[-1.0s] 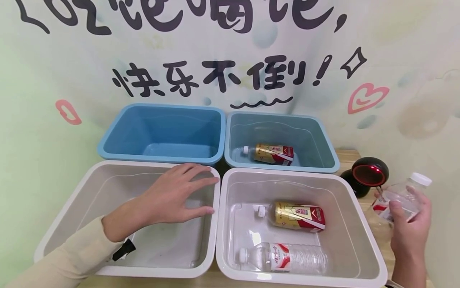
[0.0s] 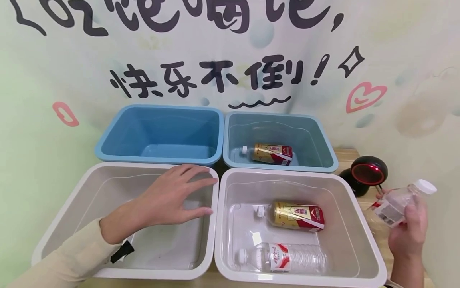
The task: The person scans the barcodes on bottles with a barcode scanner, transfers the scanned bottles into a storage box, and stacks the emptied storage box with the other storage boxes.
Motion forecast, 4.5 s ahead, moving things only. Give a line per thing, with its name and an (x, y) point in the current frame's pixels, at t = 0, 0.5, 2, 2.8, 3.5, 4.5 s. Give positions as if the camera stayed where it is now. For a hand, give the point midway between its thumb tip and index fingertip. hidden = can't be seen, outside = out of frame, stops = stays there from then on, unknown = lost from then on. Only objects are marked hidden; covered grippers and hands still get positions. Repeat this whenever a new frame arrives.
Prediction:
clear water bottle with red and white label: (395, 208) (392, 206) (393, 202) (394, 201) (390, 197) (383, 193)
right hand: (401, 196) (398, 195) (393, 193) (401, 191) (393, 193) (381, 190)

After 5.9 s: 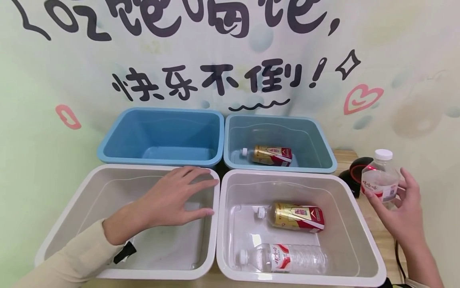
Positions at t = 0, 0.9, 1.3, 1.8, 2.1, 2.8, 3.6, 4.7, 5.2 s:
clear water bottle with red and white label: (379, 184) (367, 159) (348, 148) (318, 142) (302, 138) (262, 129) (225, 118) (175, 120) (173, 134)
right hand: (383, 184) (367, 152) (343, 140) (312, 138) (295, 133) (257, 126) (222, 117) (177, 118) (176, 118)

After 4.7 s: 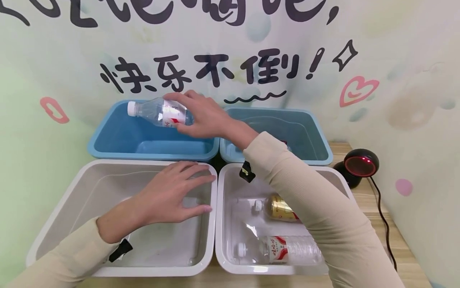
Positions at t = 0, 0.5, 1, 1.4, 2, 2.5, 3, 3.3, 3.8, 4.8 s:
clear water bottle with red and white label: (168, 114) (167, 128) (171, 148) stops
clear water bottle with red and white label: (280, 250) (280, 250) (280, 250) (280, 250) (280, 250) (280, 250) (280, 250) (280, 250) (281, 251) (274, 235)
right hand: (170, 111) (169, 111) (191, 120) (210, 132) (224, 154) (235, 185) (245, 219) (253, 237) (260, 250) (253, 236)

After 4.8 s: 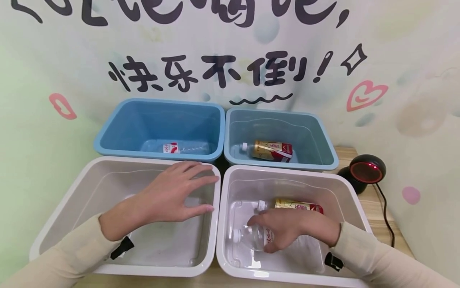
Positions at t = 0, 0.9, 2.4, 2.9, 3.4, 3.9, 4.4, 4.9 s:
clear water bottle with red and white label: (277, 238) (273, 234) (324, 181) (361, 177) (389, 177) (389, 180) stops
right hand: (255, 239) (250, 234) (316, 169) (355, 164) (387, 163) (390, 168) (393, 170) (395, 171)

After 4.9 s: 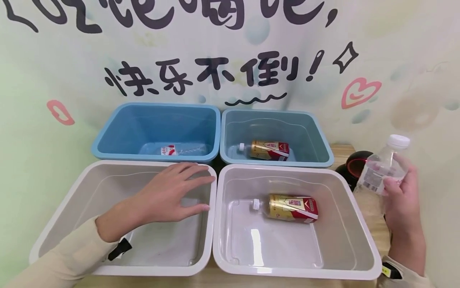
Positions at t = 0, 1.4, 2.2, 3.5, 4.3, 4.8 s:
clear water bottle with red and white label: (380, 177) (375, 173) (380, 174) (367, 172) (366, 173) (373, 175)
right hand: (389, 166) (378, 168) (375, 170) (364, 170) (364, 171) (368, 174)

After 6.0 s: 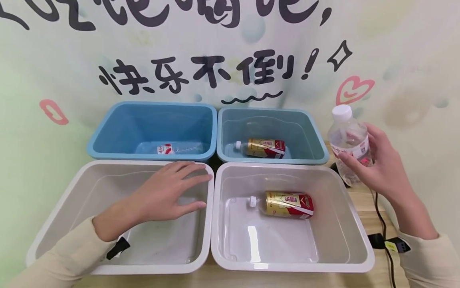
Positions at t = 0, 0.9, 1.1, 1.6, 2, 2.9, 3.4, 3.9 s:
clear water bottle with red and white label: (350, 146) (291, 126) (279, 123) (254, 122) (233, 117) (192, 116) (173, 115) (162, 113)
right hand: (348, 143) (291, 119) (278, 119) (252, 120) (230, 117) (194, 117) (175, 114) (164, 112)

